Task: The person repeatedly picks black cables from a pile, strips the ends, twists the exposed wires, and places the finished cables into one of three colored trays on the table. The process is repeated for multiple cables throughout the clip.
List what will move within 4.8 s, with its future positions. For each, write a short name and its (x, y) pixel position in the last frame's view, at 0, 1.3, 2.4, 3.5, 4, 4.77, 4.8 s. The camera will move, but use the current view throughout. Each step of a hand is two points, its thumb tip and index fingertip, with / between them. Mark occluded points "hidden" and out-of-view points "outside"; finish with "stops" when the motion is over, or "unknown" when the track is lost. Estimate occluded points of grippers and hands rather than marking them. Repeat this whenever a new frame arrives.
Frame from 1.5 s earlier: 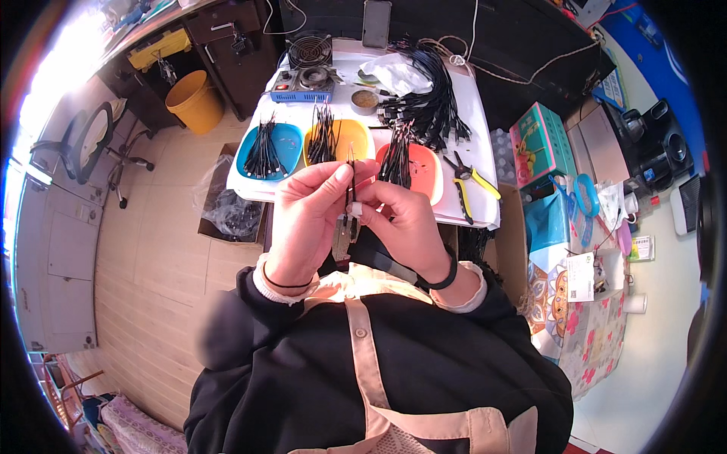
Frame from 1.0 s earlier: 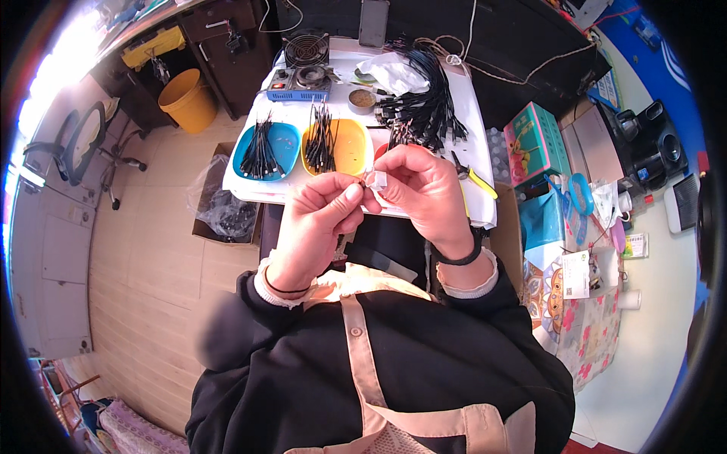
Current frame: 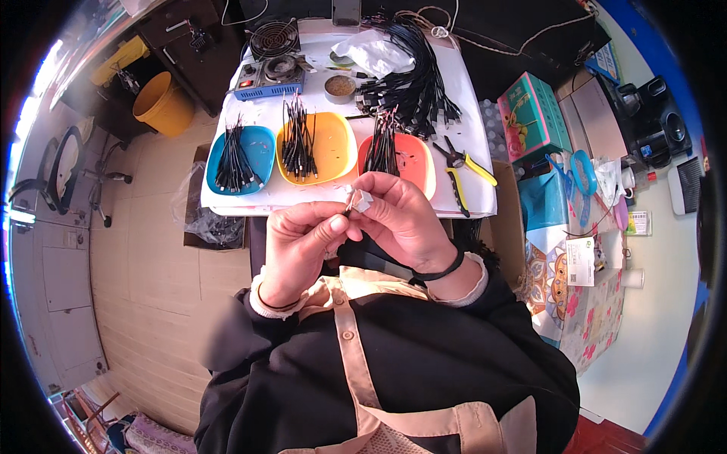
bunch of short black cables: (349, 210) (344, 178) (376, 200) (368, 189) (357, 175) (296, 158) (295, 160)
short black cable: hidden (391, 175) (379, 200) hidden hidden hidden hidden
long black USB cable: hidden hidden hidden hidden (450, 92) (320, 217) (317, 218)
left hand: (342, 220)/(355, 208) (342, 180)/(352, 180) (368, 202)/(377, 193) (365, 192)/(374, 198) (356, 174)/(365, 181) (296, 144)/(309, 138) (295, 145)/(308, 139)
right hand: (365, 194)/(351, 193) (390, 158)/(397, 162) (395, 196)/(394, 186) (426, 115)/(424, 114) (447, 97)/(454, 103) (332, 259)/(338, 248) (332, 260)/(337, 250)

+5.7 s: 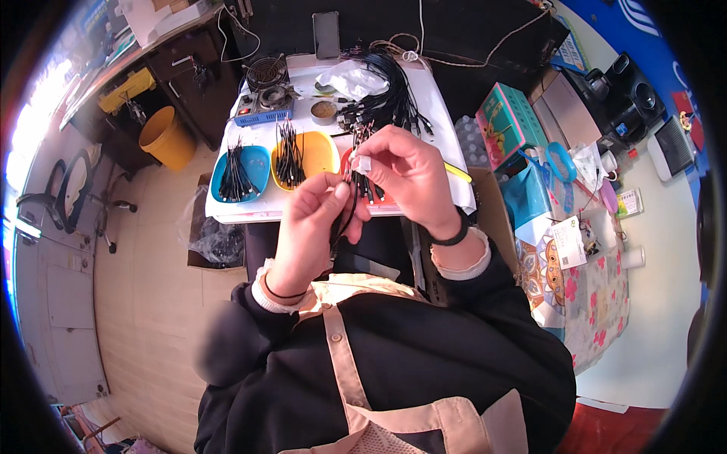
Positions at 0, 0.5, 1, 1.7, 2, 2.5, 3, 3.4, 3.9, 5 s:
bunch of short black cables: (346, 195) (344, 188) (349, 190) (352, 205) (346, 203) (345, 208) (352, 236) (358, 227) (352, 235) (349, 259)
left hand: (345, 186)/(357, 193) (341, 192)/(348, 187) (344, 194)/(357, 192) (346, 210)/(359, 208) (340, 207)/(351, 209) (341, 212)/(348, 212) (343, 241)/(349, 249) (342, 241)/(347, 226) (339, 245)/(344, 232) (342, 260)/(351, 256)
right hand: (361, 166)/(358, 159) (370, 172)/(360, 167) (363, 186)/(360, 178) (364, 184)/(351, 185) (350, 191)/(347, 172) (347, 199)/(360, 206) (374, 240)/(367, 219) (367, 230)/(364, 225) (367, 238)/(367, 230) (366, 259)/(358, 245)

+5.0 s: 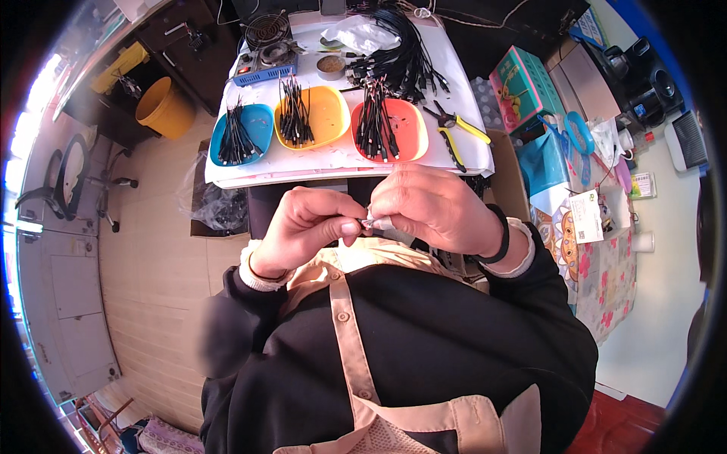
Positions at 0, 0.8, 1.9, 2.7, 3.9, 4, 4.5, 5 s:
bunch of short black cables: (365, 225) (362, 225) (382, 224) (352, 186) (331, 72) (332, 74) (335, 72) (270, 56)
long black USB cable: hidden hidden (263, 224) hidden (287, 166) (287, 168) (290, 165) (260, 161)
left hand: (357, 225)/(367, 221) (351, 222)/(361, 222) (370, 234)/(379, 228) (342, 194)/(353, 186) (330, 71)/(327, 72) (332, 72)/(328, 74) (333, 70)/(330, 72) (269, 57)/(268, 56)
right hand: (384, 224)/(376, 208) (380, 228)/(375, 212) (391, 218)/(392, 211) (360, 180)/(359, 174) (385, 90)/(381, 90) (384, 92)/(380, 94) (383, 96)/(379, 100) (376, 107)/(373, 108)

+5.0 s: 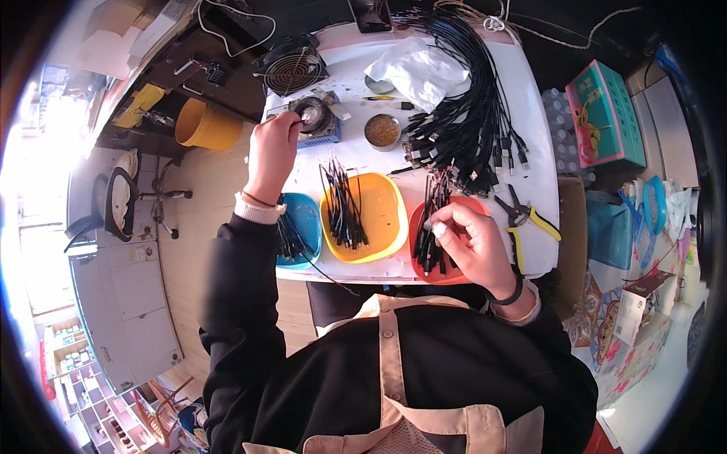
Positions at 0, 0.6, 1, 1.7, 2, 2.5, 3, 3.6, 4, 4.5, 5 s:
bunch of short black cables: (302, 121) (300, 115) (297, 144) (668, 345) (613, 216) hidden hidden hidden hidden hidden hidden
long black USB cable: (312, 264) (308, 257) (276, 303) (598, 386) (591, 279) hidden hidden hidden hidden hidden hidden
short black connector cable: hidden hidden hidden hidden hidden (280, 205) (238, 235) (311, 267) (324, 290) (326, 291) (329, 265)
short black cable: hidden hidden hidden hidden hidden hidden (361, 203) (366, 255) (346, 289) (330, 297) hidden
left hand: (301, 124)/(299, 120) (296, 115)/(296, 114) (293, 151)/(294, 149) (316, 246)/(326, 222) (274, 231)/(274, 224) (274, 196)/(269, 197) (238, 234)/(234, 227) (302, 267)/(311, 262) (309, 289)/(318, 288) (317, 296)/(325, 294) (327, 270)/(332, 262)
right hand: (437, 229)/(434, 225) (424, 238)/(422, 231) (401, 241)/(395, 224) (643, 355)/(636, 346) (600, 227)/(597, 239) (572, 211)/(571, 201) (356, 191)/(371, 191) (362, 235)/(367, 233) (352, 297)/(346, 282) (343, 305)/(343, 295) (341, 260)/(340, 254)

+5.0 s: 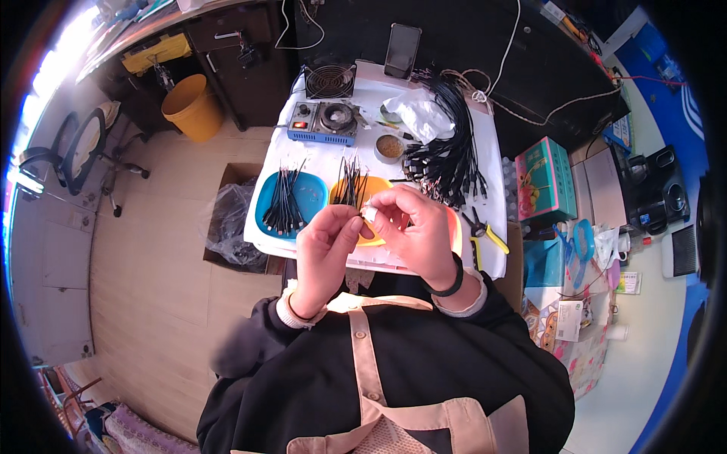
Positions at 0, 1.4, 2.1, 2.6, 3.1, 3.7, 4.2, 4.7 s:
short black connector cable: (361, 217) (382, 259) (387, 256) (380, 232) (412, 237) (417, 244) (419, 259) (404, 235)
short black cable: hidden hidden hidden (424, 235) (409, 257) hidden hidden hidden
left hand: (358, 221)/(361, 217) (372, 255)/(379, 257) (383, 261)/(389, 252) (380, 228)/(388, 226) (414, 232)/(423, 226) (413, 246)/(421, 241) (413, 259)/(419, 266) (401, 237)/(407, 245)
right hand: (374, 213)/(377, 207) (399, 247)/(392, 236) (410, 243)/(401, 237) (429, 222)/(433, 222) (413, 249)/(416, 244) (433, 239)/(427, 234) (429, 250)/(420, 242) (470, 177)/(476, 183)

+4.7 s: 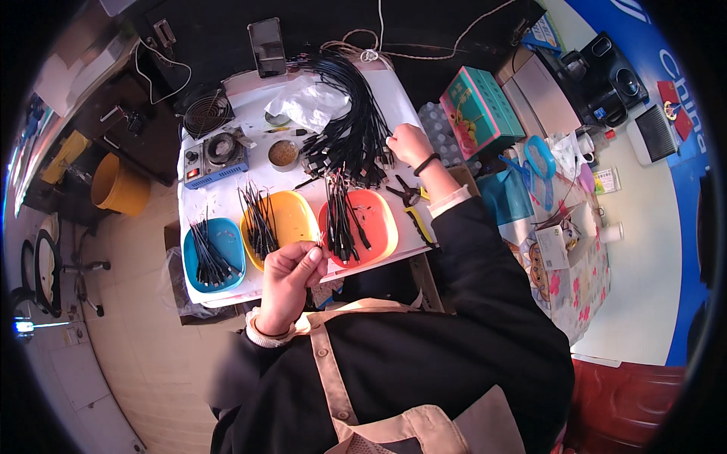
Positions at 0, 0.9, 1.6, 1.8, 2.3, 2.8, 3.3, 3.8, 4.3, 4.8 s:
short black connector cable: (319, 246) (322, 254) (318, 161) (273, 221) (298, 266) (325, 266) (324, 269) (320, 275) (327, 279) (336, 289)
long black USB cable: (385, 134) (386, 131) (322, 249) (305, 278) hidden hidden hidden hidden hidden hidden
left hand: (316, 249)/(327, 255) (320, 257)/(333, 263) (315, 137)/(330, 146) (269, 203)/(282, 209) (294, 269)/(307, 274) (322, 271)/(332, 266) (318, 271)/(336, 270) (317, 281)/(331, 277) (324, 284)/(334, 282) (333, 292)/(343, 291)
right hand: (389, 142)/(398, 145) (387, 143)/(399, 138) (336, 292)/(339, 282) (332, 308)/(338, 301) (338, 261)/(332, 252) (342, 258)/(345, 252) (340, 253)/(339, 248) (335, 266)/(329, 258) (341, 270)/(334, 261) (346, 274)/(335, 266)

